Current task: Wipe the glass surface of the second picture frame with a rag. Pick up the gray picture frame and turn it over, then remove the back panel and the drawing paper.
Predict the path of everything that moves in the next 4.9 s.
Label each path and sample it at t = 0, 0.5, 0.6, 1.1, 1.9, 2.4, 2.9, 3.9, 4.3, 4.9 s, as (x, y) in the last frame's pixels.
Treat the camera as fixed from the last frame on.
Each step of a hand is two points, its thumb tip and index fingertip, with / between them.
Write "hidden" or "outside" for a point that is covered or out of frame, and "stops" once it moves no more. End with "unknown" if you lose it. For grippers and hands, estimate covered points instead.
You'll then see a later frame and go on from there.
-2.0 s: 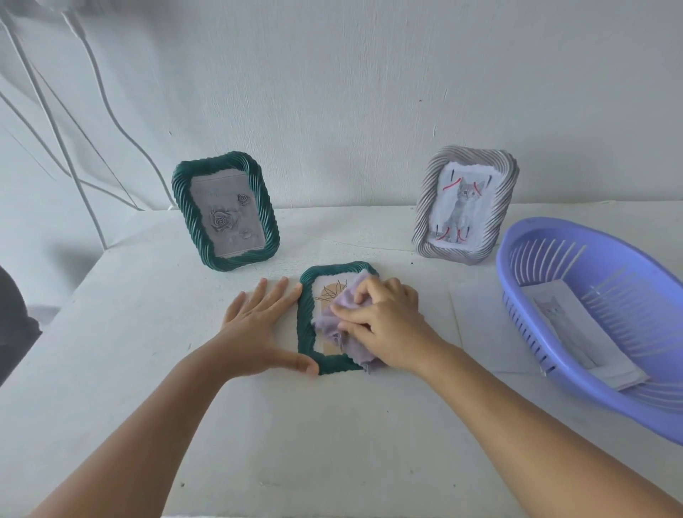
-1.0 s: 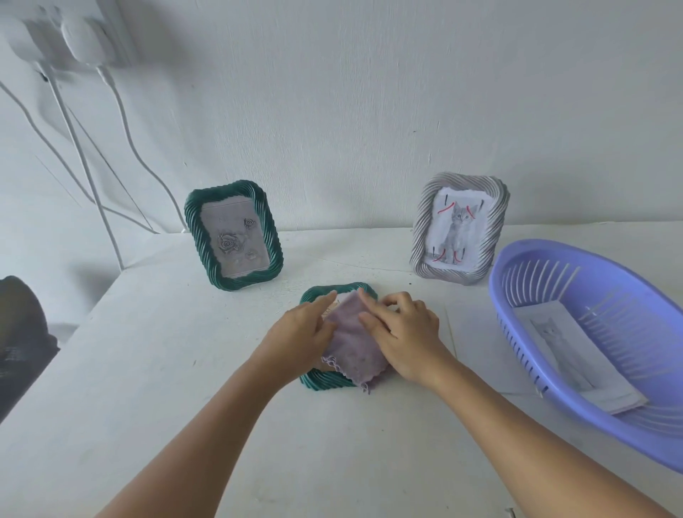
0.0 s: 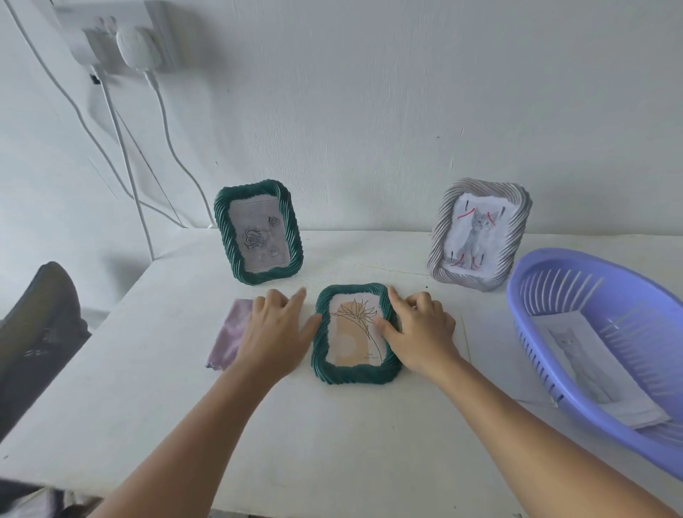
green picture frame with orange flower print: (355, 333) (360, 325) (359, 312) (352, 283) (357, 246) (349, 208) stops
gray picture frame: (479, 234) (479, 234) (479, 234) (479, 234) (479, 234) (479, 234) (479, 234) (479, 234) (473, 234) (468, 222)
white paper with cat drawing: (478, 235) (478, 235) (478, 235) (478, 235) (478, 235) (478, 235) (478, 235) (478, 235) (473, 234) (468, 222)
left hand: (317, 310)/(302, 285) (329, 317)/(317, 300) (330, 311)/(316, 280) (327, 294)/(307, 240) (336, 266)/(314, 205) (330, 230)/(309, 175) (329, 234)/(310, 183) (354, 211)/(339, 169) (447, 214)/(445, 164) (436, 218)/(438, 157)
right hand: (376, 315)/(392, 285) (374, 311)/(395, 274) (375, 302)/(396, 261) (374, 297)/(401, 237) (374, 266)/(404, 207) (365, 229)/(392, 175) (370, 239)/(391, 185) (398, 227)/(435, 177) (496, 206)/(542, 148) (506, 216)/(528, 152)

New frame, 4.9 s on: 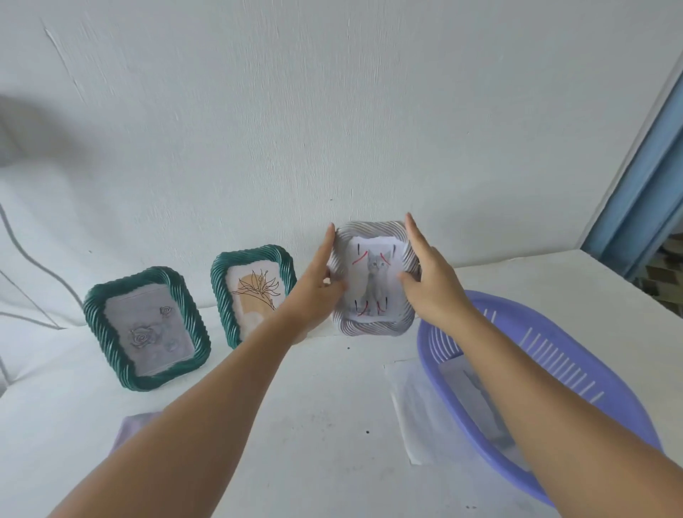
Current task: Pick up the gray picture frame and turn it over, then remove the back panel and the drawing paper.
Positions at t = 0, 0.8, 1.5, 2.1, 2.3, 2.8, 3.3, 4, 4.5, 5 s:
gray picture frame: (374, 278) (300, 310) (287, 316) (264, 382) (285, 408) (300, 429) (302, 435) stops
brown back panel with stand: hidden hidden hidden (259, 388) (282, 414) (295, 433) stops
white paper with cat drawing: (374, 278) (301, 308) (288, 318) hidden hidden hidden hidden hidden hidden hidden
left hand: (340, 281)/(330, 224) (263, 319)/(239, 256) (259, 314)/(215, 266) (202, 344)/(204, 320) (223, 366)/(237, 345) (245, 392)/(249, 374) (251, 389)/(253, 380) (242, 394)/(255, 377) (248, 392)/(254, 377) (243, 400)/(253, 389)
right hand: (403, 271)/(408, 212) (320, 313)/(344, 244) (308, 326)/(340, 259) (272, 363)/(297, 298) (291, 380)/(313, 326) (304, 396)/(321, 354) (308, 372)/(320, 374) (318, 369)/(323, 376) stops

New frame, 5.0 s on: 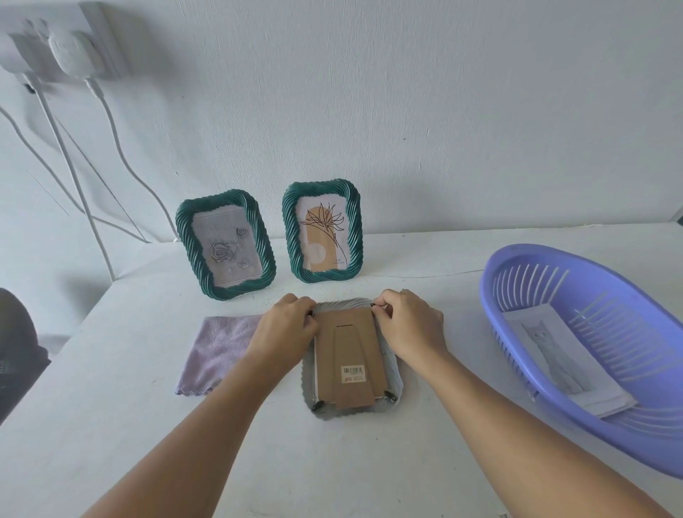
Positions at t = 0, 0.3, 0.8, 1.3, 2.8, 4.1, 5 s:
brown back panel with stand: (349, 357) (349, 357) (346, 348) (344, 347) (345, 347) (357, 348) (358, 342)
left hand: (305, 318)/(313, 311) (303, 316)/(312, 303) (303, 328)/(301, 300) (317, 403)/(316, 383) (304, 346)/(302, 321) (320, 335)/(326, 312) (317, 320)/(307, 292)
right hand: (378, 304)/(376, 306) (378, 304)/(374, 305) (380, 316)/(372, 297) (369, 384)/(370, 366) (386, 328)/(385, 303) (341, 338)/(365, 309) (347, 331)/(371, 314)

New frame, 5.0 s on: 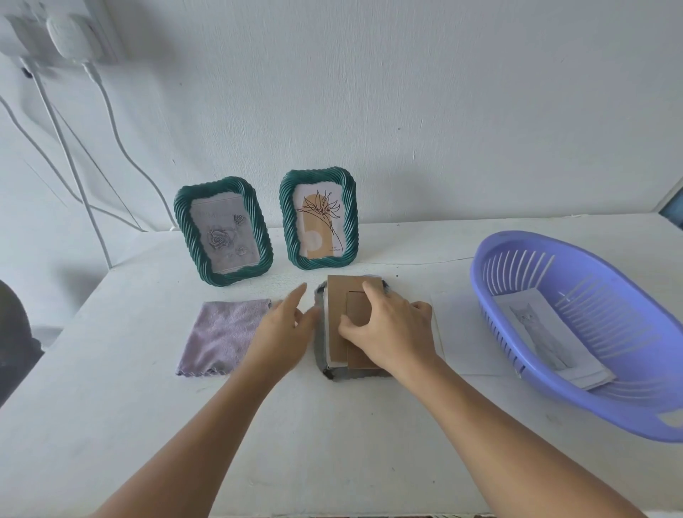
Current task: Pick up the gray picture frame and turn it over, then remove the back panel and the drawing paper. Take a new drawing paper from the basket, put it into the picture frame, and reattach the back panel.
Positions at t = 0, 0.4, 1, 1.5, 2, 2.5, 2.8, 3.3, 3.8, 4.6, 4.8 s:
brown back panel with stand: (354, 321) (354, 313) (319, 311) (266, 320) (268, 333) stops
white paper with cat drawing: hidden hidden (347, 326) (347, 326) (347, 326) (347, 326) (347, 326) (358, 322) (358, 316) (359, 296) (373, 293)
left hand: (314, 303)/(304, 277) (334, 297)/(327, 260) (294, 302)/(287, 268) (243, 310)/(236, 280) (248, 326)/(247, 306) (259, 309)/(260, 282) (310, 301)/(310, 275) (315, 307)/(320, 301) (314, 307)/(319, 296) (346, 284)/(325, 241) (360, 283)/(345, 238)
right hand: (344, 313)/(367, 297) (342, 300)/(369, 274) (335, 297)/(345, 257) (282, 311)/(292, 268) (284, 326)/(292, 302) (309, 307)/(304, 283) (360, 299)/(363, 271) (372, 310)/(378, 290) (377, 303)/(377, 274) (377, 281)/(376, 247) (404, 271)/(403, 233)

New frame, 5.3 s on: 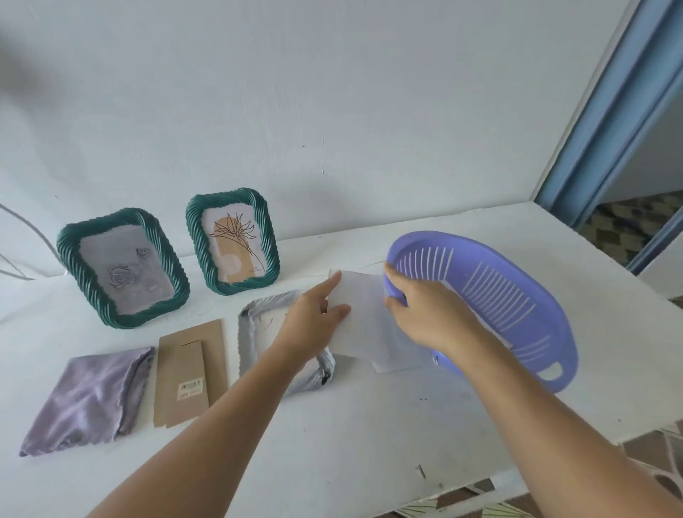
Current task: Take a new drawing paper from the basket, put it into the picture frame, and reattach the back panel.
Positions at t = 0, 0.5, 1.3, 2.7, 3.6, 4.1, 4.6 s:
white paper with cat drawing: (360, 315) (393, 323) (397, 323) (375, 324) stops
white paper with cat drawing: (480, 320) hidden hidden (451, 324) (397, 244) (303, 281) (266, 312)
left hand: (343, 304)/(339, 270) (375, 307)/(364, 272) (377, 310)/(368, 274) (415, 296)/(387, 257) (372, 223)/(386, 245) (262, 252)/(281, 245) (250, 308)/(239, 268)
right hand: (392, 290)/(386, 255) (392, 287)/(390, 253) (394, 279)/(393, 248) (463, 302)/(457, 279) (408, 228)/(400, 224) (303, 258)/(291, 229) (284, 299)/(276, 273)

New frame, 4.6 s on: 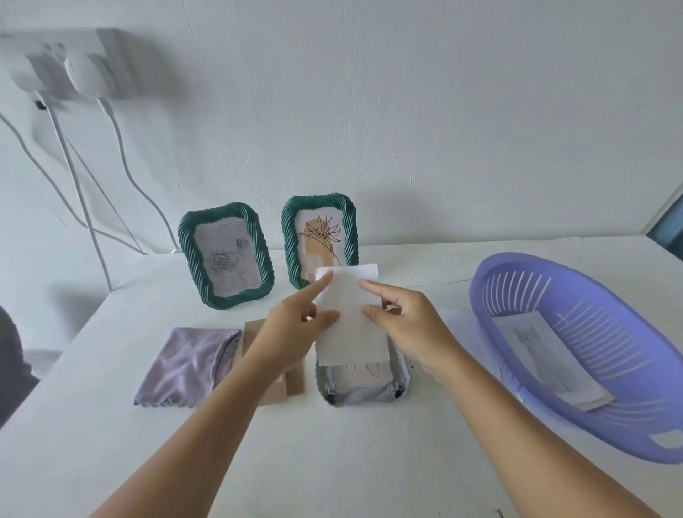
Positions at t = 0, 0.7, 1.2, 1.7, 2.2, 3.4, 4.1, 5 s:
gray picture frame: (362, 363) (362, 363) (362, 363) (360, 352) (351, 350) stops
white paper with cat drawing: (350, 315) (359, 344) (363, 345) (395, 332) (417, 313) stops
left hand: (335, 309)/(329, 269) (347, 337)/(343, 303) (350, 338)/(344, 306) (314, 325)/(317, 320) (320, 325)/(313, 324) (331, 342)/(318, 324) (333, 346)/(318, 320) (309, 321)/(305, 312)
right hand: (368, 305)/(363, 279) (374, 334)/(368, 309) (381, 331)/(373, 309) (421, 320)/(407, 303) (385, 325)/(377, 315) (371, 325)/(374, 316) (368, 333)/(370, 314) (384, 315)/(378, 305)

